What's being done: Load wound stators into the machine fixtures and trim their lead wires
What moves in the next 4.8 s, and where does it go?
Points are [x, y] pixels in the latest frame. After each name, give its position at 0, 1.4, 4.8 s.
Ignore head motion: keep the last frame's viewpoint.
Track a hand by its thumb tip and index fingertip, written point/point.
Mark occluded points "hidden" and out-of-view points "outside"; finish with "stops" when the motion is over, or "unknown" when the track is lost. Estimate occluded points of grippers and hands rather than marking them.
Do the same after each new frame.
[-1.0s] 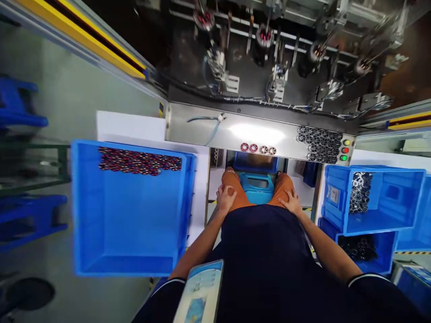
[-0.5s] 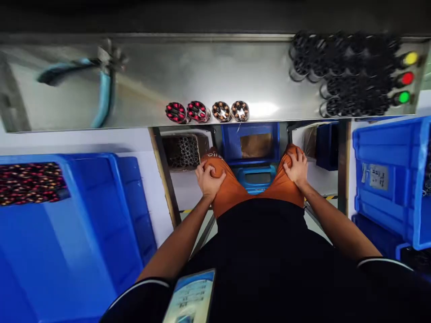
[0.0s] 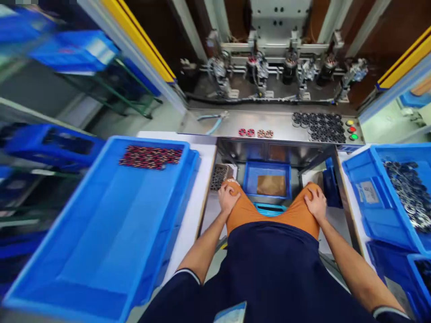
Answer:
left hand: [238, 190]/[233, 189] [221, 180]/[219, 176] [238, 191]/[239, 191]
right hand: [304, 196]/[310, 190] [304, 209]/[305, 199] [320, 216]/[321, 209]

